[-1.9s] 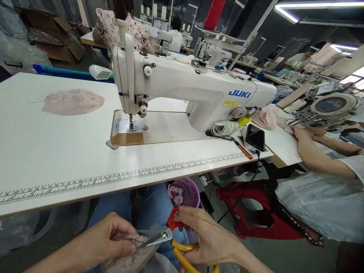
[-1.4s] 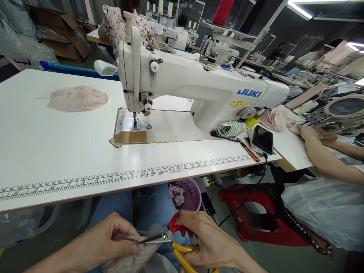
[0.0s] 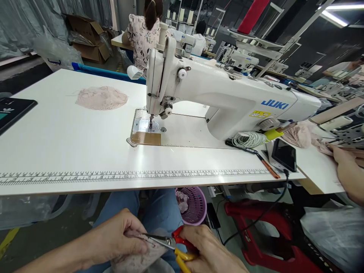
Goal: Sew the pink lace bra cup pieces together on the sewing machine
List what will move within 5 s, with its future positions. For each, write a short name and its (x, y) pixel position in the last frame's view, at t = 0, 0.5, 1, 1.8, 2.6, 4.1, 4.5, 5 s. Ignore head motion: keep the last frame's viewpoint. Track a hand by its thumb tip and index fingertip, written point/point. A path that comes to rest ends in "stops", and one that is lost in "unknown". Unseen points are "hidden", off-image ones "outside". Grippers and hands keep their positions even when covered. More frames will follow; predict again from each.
red and yellow scissors: (173, 246) (161, 229) (159, 225) (161, 229) (157, 225) (171, 246) stops
left hand: (150, 250)/(142, 254) (144, 256)/(154, 234) (144, 250)/(143, 255) (140, 247)/(141, 250) (141, 250)/(140, 255) (147, 247)/(145, 260) (149, 243)/(144, 256) (146, 247)/(143, 256)
right hand: (186, 268)/(179, 248) (147, 265)/(160, 234) (143, 256)/(159, 233) (143, 253)/(158, 233) (143, 248)/(154, 229) (171, 268)/(177, 247) (169, 263)/(178, 249) (173, 269)/(176, 251)

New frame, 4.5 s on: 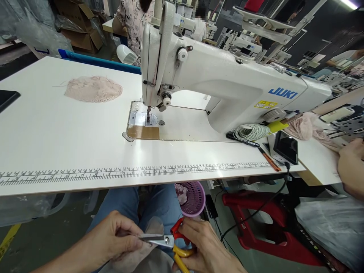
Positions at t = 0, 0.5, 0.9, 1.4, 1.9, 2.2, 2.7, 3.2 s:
red and yellow scissors: (171, 242) (170, 243) (167, 242) (168, 245) (214, 163) (219, 146) stops
pink lace bra cup piece: (139, 248) (139, 251) (136, 252) (140, 249) (136, 246) (132, 243) (132, 248) (132, 248)
left hand: (149, 241)/(144, 252) (146, 244)/(143, 252) (144, 245)/(141, 253) (145, 244)/(139, 254) (142, 242)/(144, 238) (139, 234)/(138, 240) (133, 251)/(118, 247) (133, 250)/(117, 249)
right hand: (169, 258)/(179, 243) (173, 262)/(176, 244) (165, 267)/(175, 243) (170, 263)/(174, 245) (218, 170)/(220, 168) (219, 163)/(218, 158) (135, 242)/(143, 241) (129, 250)/(140, 240)

